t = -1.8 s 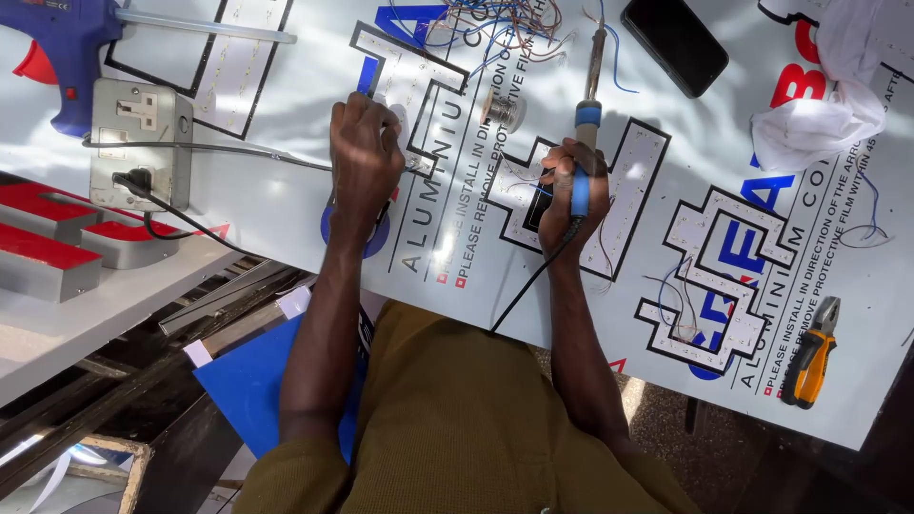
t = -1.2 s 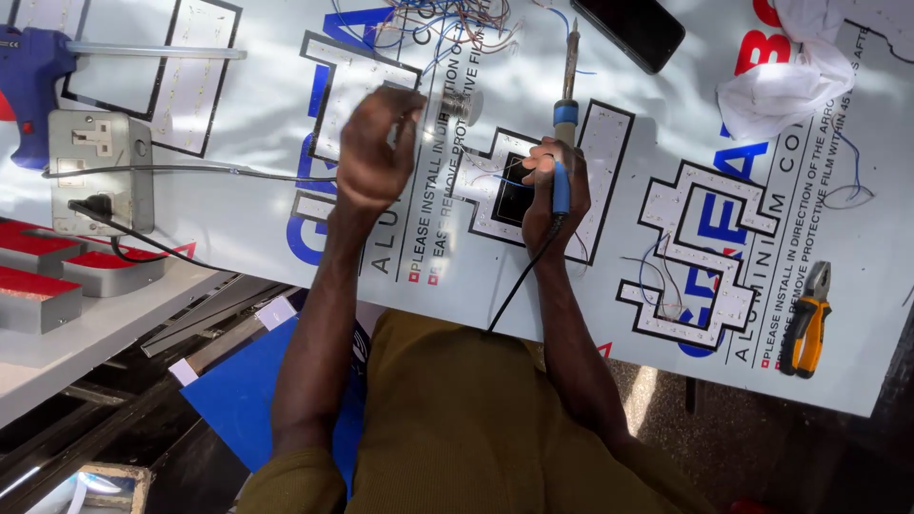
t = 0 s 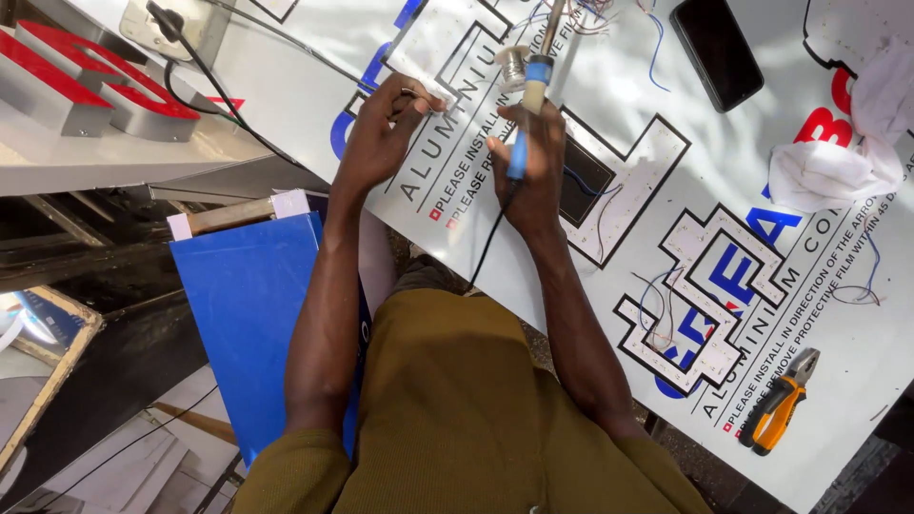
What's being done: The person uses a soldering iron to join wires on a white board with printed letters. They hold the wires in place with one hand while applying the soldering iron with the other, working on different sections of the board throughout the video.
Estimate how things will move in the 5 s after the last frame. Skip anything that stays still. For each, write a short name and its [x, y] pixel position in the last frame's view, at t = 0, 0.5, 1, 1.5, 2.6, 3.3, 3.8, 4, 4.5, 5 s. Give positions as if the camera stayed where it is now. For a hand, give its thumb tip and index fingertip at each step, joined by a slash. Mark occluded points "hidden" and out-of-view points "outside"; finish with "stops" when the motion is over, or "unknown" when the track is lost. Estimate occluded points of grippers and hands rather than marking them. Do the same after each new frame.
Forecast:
blue-handled soldering iron: [536, 83] [522, 13] [475, 2] [457, 27] [432, 118] [497, 100] [495, 142] [486, 141] stops
yellow spool of solder: [513, 66] [486, 62] [457, 58] [428, 65] [346, 54] stops
left hand: [429, 98]/[431, 104] [379, 108]/[380, 108] [379, 96]/[397, 70] [366, 85]/[369, 59] [376, 88]/[379, 89] [374, 136]/[381, 131] [372, 141]/[370, 147] stops
right hand: [493, 136]/[502, 114] [488, 59]/[494, 41] [452, 60]/[453, 33] [431, 88]/[430, 60] [408, 176]/[412, 151] [535, 122]/[515, 99] [524, 135]/[517, 142] [517, 134]/[508, 140] stops

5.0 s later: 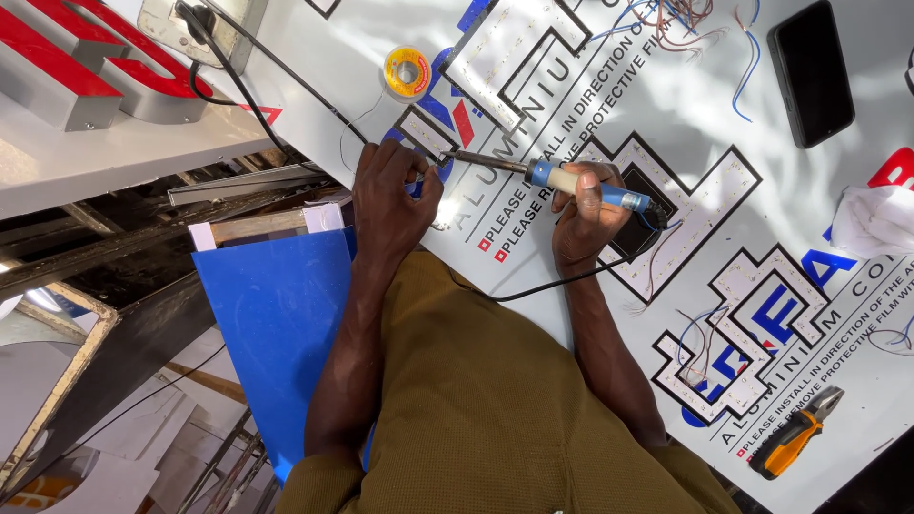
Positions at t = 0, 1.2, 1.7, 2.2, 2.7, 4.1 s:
blue-handled soldering iron: [551, 176] [554, 177] [553, 175] [553, 176] [552, 179] [636, 120]
right hand: [585, 176]/[572, 178] [588, 176]/[576, 179] [589, 175]/[575, 178] [587, 174]/[576, 176] [586, 180]/[574, 180] [680, 147]/[661, 121]

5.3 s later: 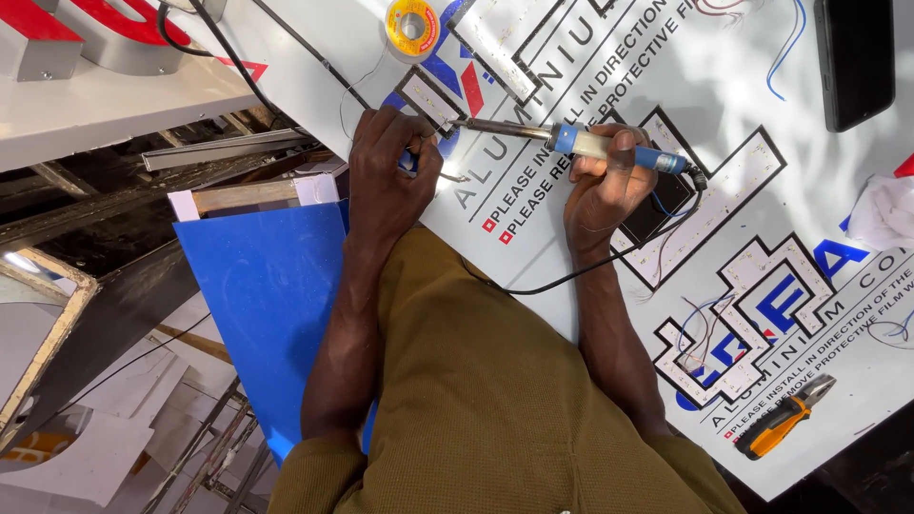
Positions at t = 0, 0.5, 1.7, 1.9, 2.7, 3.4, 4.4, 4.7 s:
blue-handled soldering iron: [576, 140] [575, 139] [573, 141] [574, 142] [574, 142] [575, 143] [583, 143] [600, 132]
left hand: [425, 139]/[432, 137] [425, 139]/[432, 135] [426, 137]/[433, 135] [428, 136]/[434, 136] [431, 133]/[435, 135] [432, 134]/[439, 132] [426, 125]/[431, 123] [410, 113]/[417, 109]
right hand: [622, 136]/[598, 141] [628, 135]/[602, 141] [620, 137]/[600, 142] [619, 138]/[598, 144] [621, 139]/[598, 145] [621, 142]/[598, 146] [631, 139]/[609, 139] [652, 137]/[620, 123]

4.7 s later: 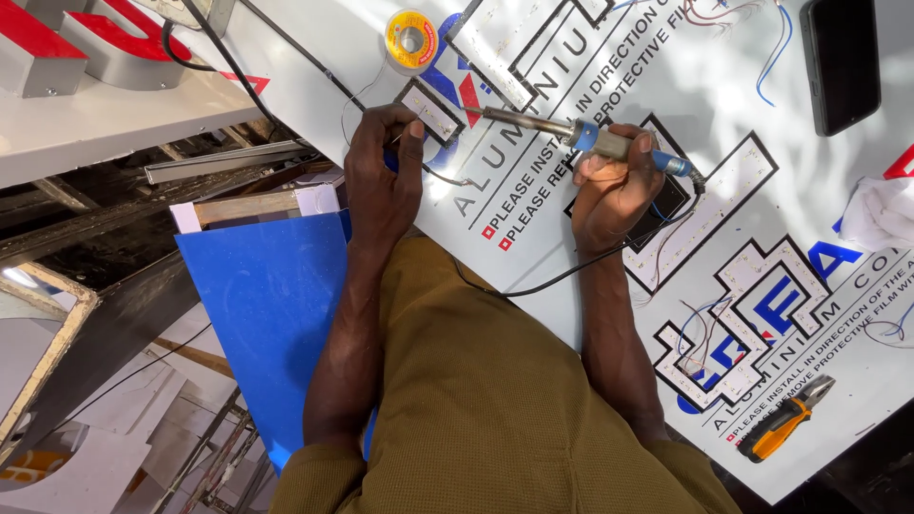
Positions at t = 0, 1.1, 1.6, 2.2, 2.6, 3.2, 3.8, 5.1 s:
blue-handled soldering iron: [596, 138] [642, 112] [640, 125] [767, 125] [900, 205] [846, 139] [719, 220] [556, 156]
short blue wire: hidden hidden hidden hidden [810, 55] [743, 159] [678, 243] [489, 212]
left hand: [410, 122]/[417, 118] [418, 136]/[423, 132] [441, 156]/[433, 128] [660, 149]/[678, 133] [786, 110]/[796, 110] [745, 141]/[738, 151] [652, 234]/[665, 239] [474, 208]/[472, 216]
right hand: [647, 142]/[615, 129] [687, 139]/[665, 112] [687, 147]/[668, 124] [789, 167]/[784, 142] [889, 242]/[895, 222] [809, 176]/[814, 138] [696, 251]/[697, 244] [562, 194]/[561, 177]

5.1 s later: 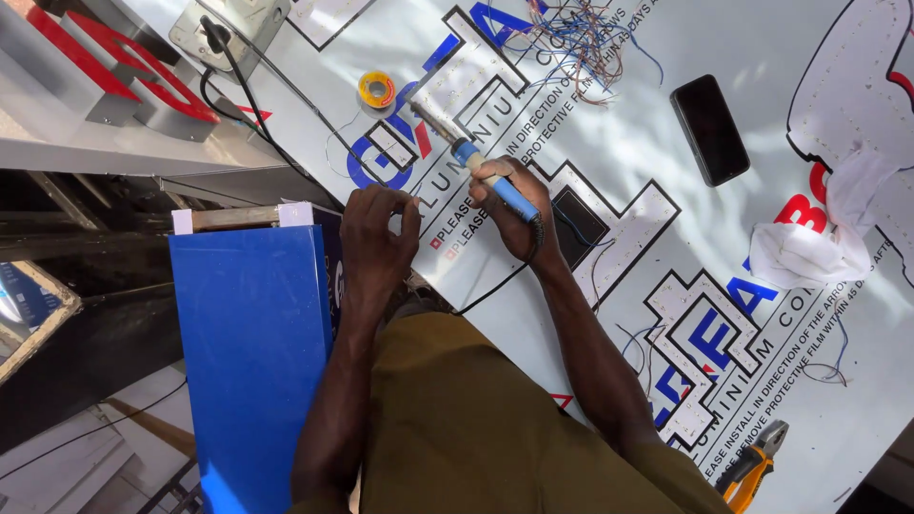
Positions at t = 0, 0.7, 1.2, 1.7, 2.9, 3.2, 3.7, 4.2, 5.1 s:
blue-handled soldering iron: [471, 157] [525, 115] [509, 141] [507, 141] [502, 138] [503, 136] [503, 134] [501, 133] [648, 113]
short blue wire: [424, 204] [402, 174] [405, 167] [405, 165] [404, 163] [403, 161] [401, 160] [401, 161] [415, 188]
left hand: [413, 200]/[411, 206] [403, 167]/[399, 181] [406, 165]/[405, 176] [407, 165]/[406, 174] [406, 163]/[403, 170] [404, 161]/[402, 171] [402, 159]/[401, 170] [402, 161]/[402, 172] [533, 80]/[538, 66]
right hand: [477, 186]/[478, 176] [574, 100]/[537, 108] [556, 118]/[527, 128] [551, 121]/[524, 130] [550, 119]/[520, 131] [549, 119]/[520, 131] [550, 117]/[520, 130] [550, 116]/[520, 124] [683, 118]/[655, 122]

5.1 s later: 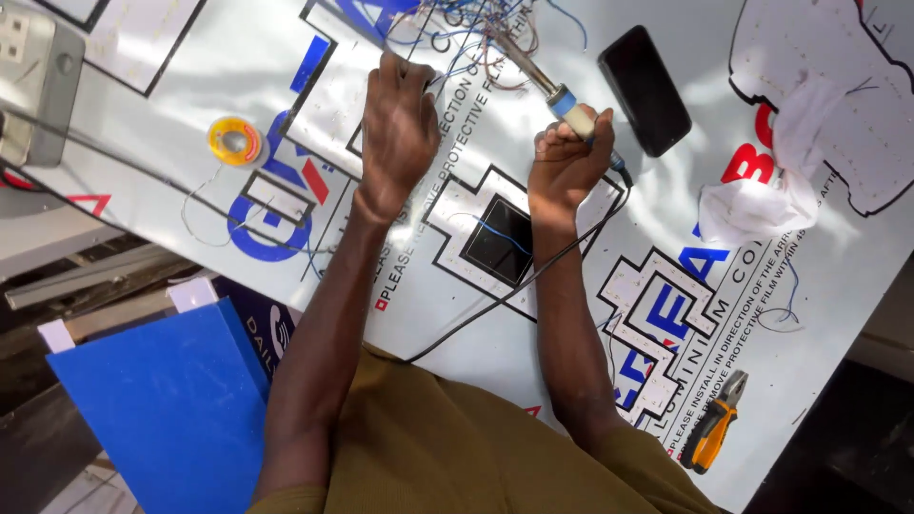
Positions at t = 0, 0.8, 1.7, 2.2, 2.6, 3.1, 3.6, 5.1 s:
blue-handled soldering iron: [570, 110] [592, 105] [554, 80] [579, 76] [550, 86] [358, 180] [321, 125] [353, 155]
short brown wire: hidden hidden [520, 126] [506, 139] [255, 198] [319, 272] [302, 293] [289, 221]
left hand: [429, 95]/[432, 76] [488, 45]/[484, 2] [503, 122]/[505, 119] [448, 107]/[449, 114] [260, 217]/[256, 224] [263, 254]/[268, 250] [268, 263]/[272, 262] [284, 224]/[291, 247]
right hand: [608, 113]/[579, 118] [636, 121]/[597, 109] [523, 114]/[546, 96] [539, 106]/[563, 102] [549, 152]/[565, 76] [361, 219]/[345, 221] [322, 176]/[318, 168] [376, 118]/[374, 137]

